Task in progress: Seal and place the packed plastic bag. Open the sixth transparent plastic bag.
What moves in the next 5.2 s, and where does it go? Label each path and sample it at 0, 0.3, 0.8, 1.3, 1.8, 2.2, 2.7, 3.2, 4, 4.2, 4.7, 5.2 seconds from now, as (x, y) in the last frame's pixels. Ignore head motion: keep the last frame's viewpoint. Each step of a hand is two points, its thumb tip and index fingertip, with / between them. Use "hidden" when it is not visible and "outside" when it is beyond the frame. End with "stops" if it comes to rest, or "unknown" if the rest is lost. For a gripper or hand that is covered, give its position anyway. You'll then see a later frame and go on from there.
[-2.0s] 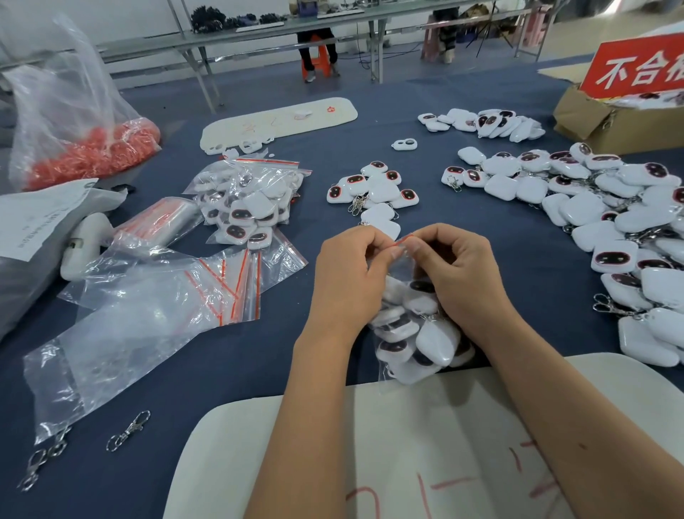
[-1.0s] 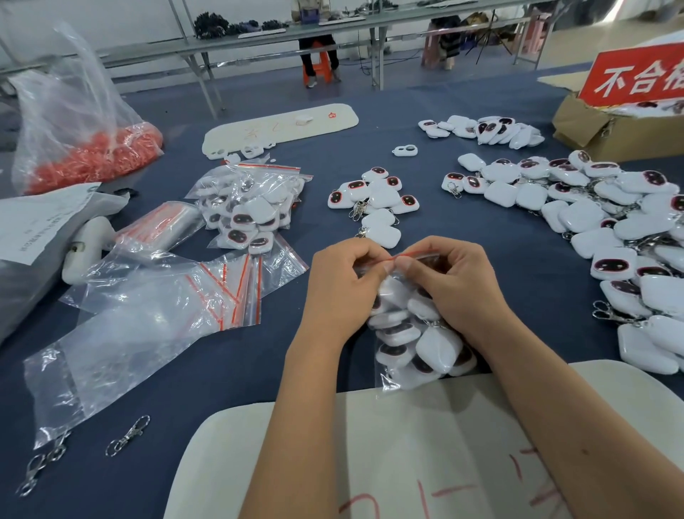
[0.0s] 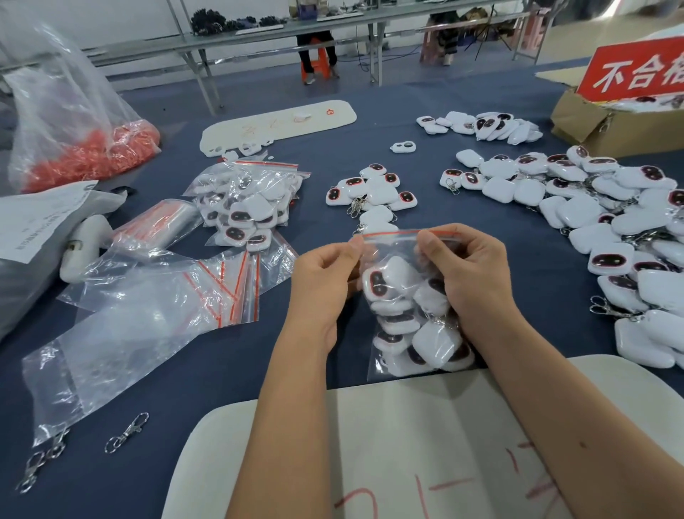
clear zip bag packed with white remotes: (415, 305) (426, 286) (294, 182) (236, 180) stops
clear zip bag with red seal: (217, 296) (217, 296) (217, 296) (238, 297) (262, 297) (413, 298) (366, 276) (319, 303) (311, 266) (327, 270) (368, 279) (319, 292)
white keychain remote control: (610, 259) (610, 259) (610, 259) (610, 259) (610, 259) (610, 259) (610, 259) (610, 259) (610, 259) (610, 259) (610, 259) (492, 254)
left hand: (362, 244)/(375, 254) (423, 305)/(405, 272) (287, 189)/(264, 181) (177, 243)/(167, 224) (265, 168)/(265, 193) (381, 202)/(376, 263) (321, 285)/(300, 280) (386, 257)/(385, 288) (369, 247)/(365, 270) (408, 252)/(384, 274) (346, 273)/(348, 268) (400, 267)/(381, 281)
right hand: (420, 232)/(418, 244) (457, 215)/(449, 226) (293, 201)/(313, 199) (234, 288)/(229, 295) (274, 258)/(271, 275) (414, 249)/(414, 256) (410, 268)/(409, 275) (387, 283)/(411, 296) (404, 282)/(412, 265) (408, 274)/(417, 258) (440, 231)/(452, 247) (475, 260)/(480, 233)

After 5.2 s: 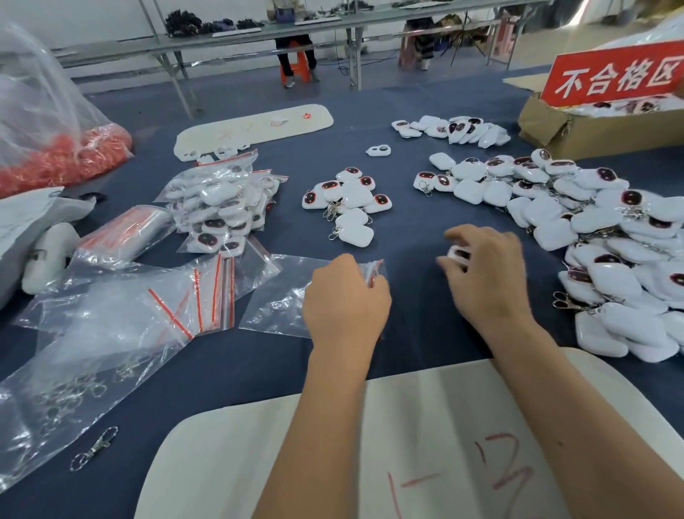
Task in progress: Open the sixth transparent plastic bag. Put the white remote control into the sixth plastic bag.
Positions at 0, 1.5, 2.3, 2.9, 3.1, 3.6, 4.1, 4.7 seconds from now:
clear zip bag with red seal: (297, 296) (292, 306) (290, 307) (270, 309) (265, 309) (272, 301) (282, 274) (312, 268)
white keychain remote control: (461, 255) (378, 265) (380, 267) (379, 258) (383, 254) (379, 256) (369, 278) (350, 283)
left hand: (374, 270)/(356, 283) (369, 256)/(372, 266) (375, 260)/(375, 265) (321, 239)/(325, 274) (338, 241)/(312, 265) (339, 262)/(340, 281) (352, 256)/(352, 272) (346, 245)/(349, 253)
right hand: (447, 260)/(451, 234) (386, 254)/(382, 255) (388, 256)/(383, 258) (382, 269)/(382, 250) (385, 264)/(385, 242) (384, 264)/(383, 241) (376, 266)/(375, 267) (404, 244)/(394, 252)

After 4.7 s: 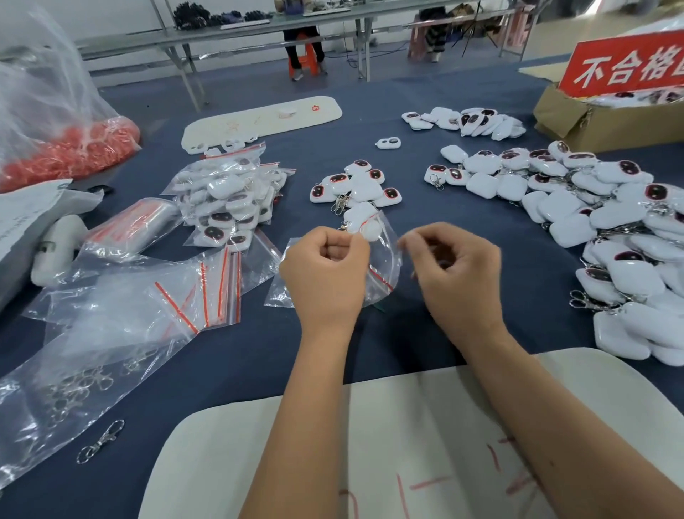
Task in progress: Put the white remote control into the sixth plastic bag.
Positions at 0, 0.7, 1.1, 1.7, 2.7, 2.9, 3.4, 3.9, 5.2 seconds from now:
clear zip bag with red seal: (321, 262) (328, 279) (327, 280) (329, 281) (301, 287) (302, 288) (304, 287) (303, 287) (292, 295)
white keychain remote control: (349, 280) (308, 289) stops
white keychain remote control: hidden hidden hidden (540, 225) (398, 266) (398, 265) (403, 261) (437, 231) hidden
left hand: (355, 239)/(358, 247) (407, 269)/(417, 271) (405, 272)/(416, 270) (403, 273)/(416, 270) (388, 249)/(391, 262) (388, 252)/(391, 262) (394, 251)/(394, 257) (375, 242)/(363, 257) (363, 241)/(360, 259)
right hand: (416, 239)/(405, 247) (501, 247)/(526, 216) (505, 237)/(540, 216) (531, 243)/(527, 214) (409, 255)/(393, 260) (409, 256)/(393, 258) (410, 249)/(399, 255) (441, 220)/(432, 228) (377, 279)/(366, 274)

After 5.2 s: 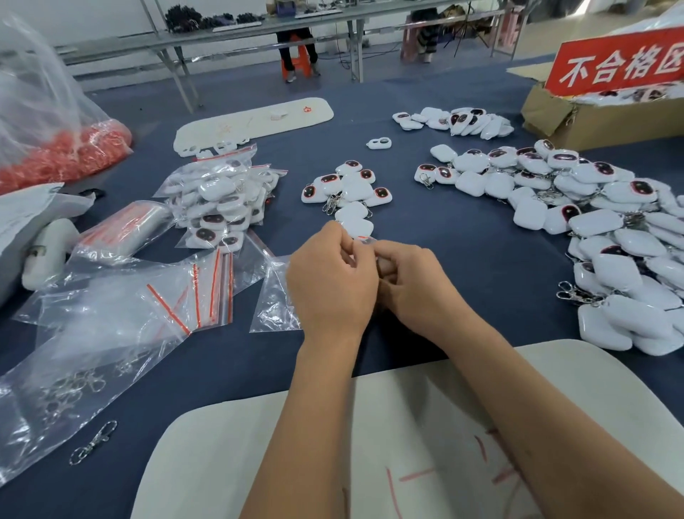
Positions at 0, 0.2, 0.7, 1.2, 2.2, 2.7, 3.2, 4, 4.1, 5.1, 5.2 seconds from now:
clear zip bag with red seal: (282, 294) (284, 295) (323, 290) (299, 299) (292, 300) (295, 299) (293, 300) (290, 301) (291, 302) (288, 293) (288, 290)
white keychain remote control: (530, 213) (530, 213) (511, 211) (452, 231) (388, 258) (394, 255) (390, 251) (395, 251) (396, 250) (380, 239) (375, 247)
left hand: (352, 240)/(349, 258) (357, 242)/(352, 260) (428, 257)/(415, 284) (378, 247)/(382, 260) (377, 251)/(382, 255) (384, 254)/(389, 249) (381, 249)/(386, 250) (368, 249)/(364, 258) (376, 250)/(360, 260) (353, 239)/(358, 237) (356, 241)/(362, 237)
right hand: (367, 277)/(356, 272) (370, 270)/(363, 272) (471, 241)/(483, 217) (464, 221)/(453, 223) (399, 250)/(385, 240) (401, 252)/(393, 247) (394, 257)/(386, 252) (395, 254)/(388, 244) (395, 251)/(389, 240) (380, 247)/(376, 251) (371, 258)/(361, 266)

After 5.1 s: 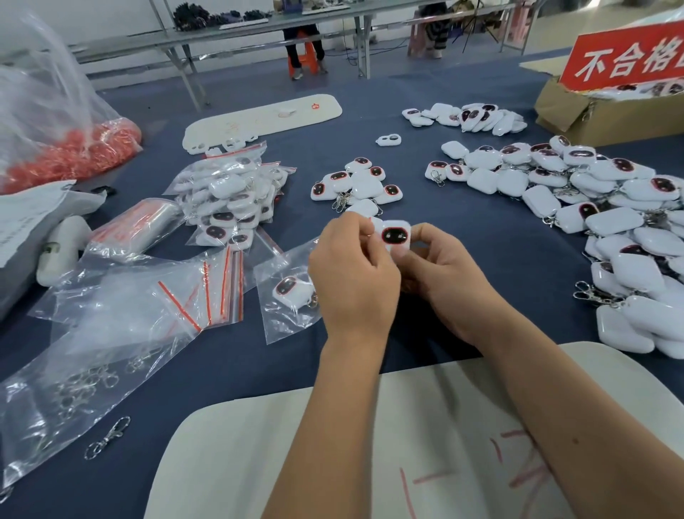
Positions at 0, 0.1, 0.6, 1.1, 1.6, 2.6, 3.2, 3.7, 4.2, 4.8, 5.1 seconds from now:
clear zip bag with red seal: (299, 291) (299, 289) (313, 288) (330, 286) (330, 286) (304, 289) (298, 287) stops
white keychain remote control: (394, 238) (389, 246) (312, 304) stops
white keychain remote control: hidden hidden hidden hidden hidden (431, 230) (397, 260) (396, 254) (400, 256) (425, 222) (432, 215)
left hand: (364, 237)/(370, 235) (368, 239)/(374, 235) (389, 243)/(395, 239) (433, 263)/(430, 267) (436, 266)/(436, 270) (381, 240)/(386, 238) (386, 247)/(393, 252) (384, 243)/(390, 245) (390, 245)/(396, 245) (380, 237)/(372, 243) (395, 267)/(373, 259)
right hand: (391, 245)/(387, 249) (383, 257)/(372, 264) (388, 271)/(372, 276) (507, 226)/(534, 190) (454, 196)/(488, 164) (447, 209)/(431, 216) (411, 241)/(393, 235) (416, 238)/(394, 233) (405, 245)/(395, 246) (423, 228)/(420, 231) (431, 221)/(425, 225)

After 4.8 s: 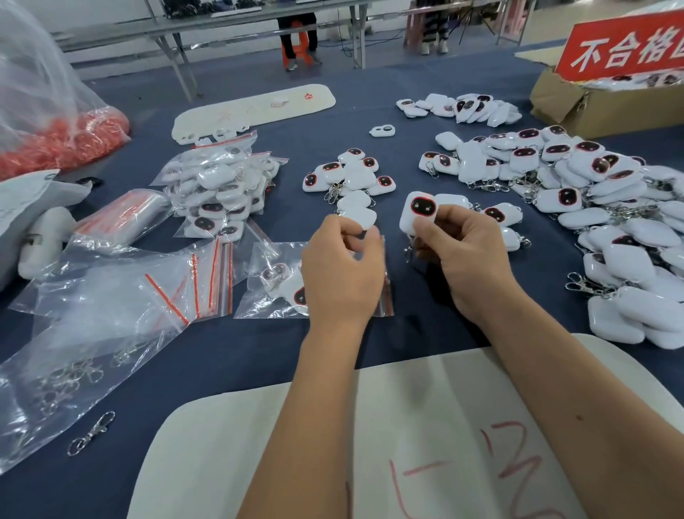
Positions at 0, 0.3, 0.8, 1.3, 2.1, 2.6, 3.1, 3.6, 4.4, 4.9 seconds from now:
clear zip bag with red seal: (285, 280) (286, 279) (279, 287) (313, 278) (323, 276) (297, 282) (293, 284) stops
white keychain remote control: (418, 213) (424, 206) (382, 232) (355, 243) (311, 261) (311, 261) (311, 261) (311, 261) (311, 261) hidden
white keychain remote control: (510, 240) (510, 240) (510, 240) (510, 240) hidden hidden (395, 246) (392, 247) (393, 245) (401, 232)
left hand: (371, 227)/(363, 234) (388, 258)/(365, 251) (351, 228)/(356, 235) (398, 225)/(397, 236) (427, 253)/(423, 265) (372, 228)/(389, 233) (378, 236)/(383, 238) (377, 237)/(381, 236) (380, 234)/(383, 233) (366, 237)/(362, 244)
right hand: (416, 219)/(413, 221) (423, 212)/(418, 215) (387, 239)/(377, 238) (387, 249)/(385, 273) (472, 252)/(463, 216) (391, 233)/(396, 231) (404, 229)/(393, 233) (402, 228)/(393, 230) (403, 234)/(394, 235) (400, 242)/(398, 230)

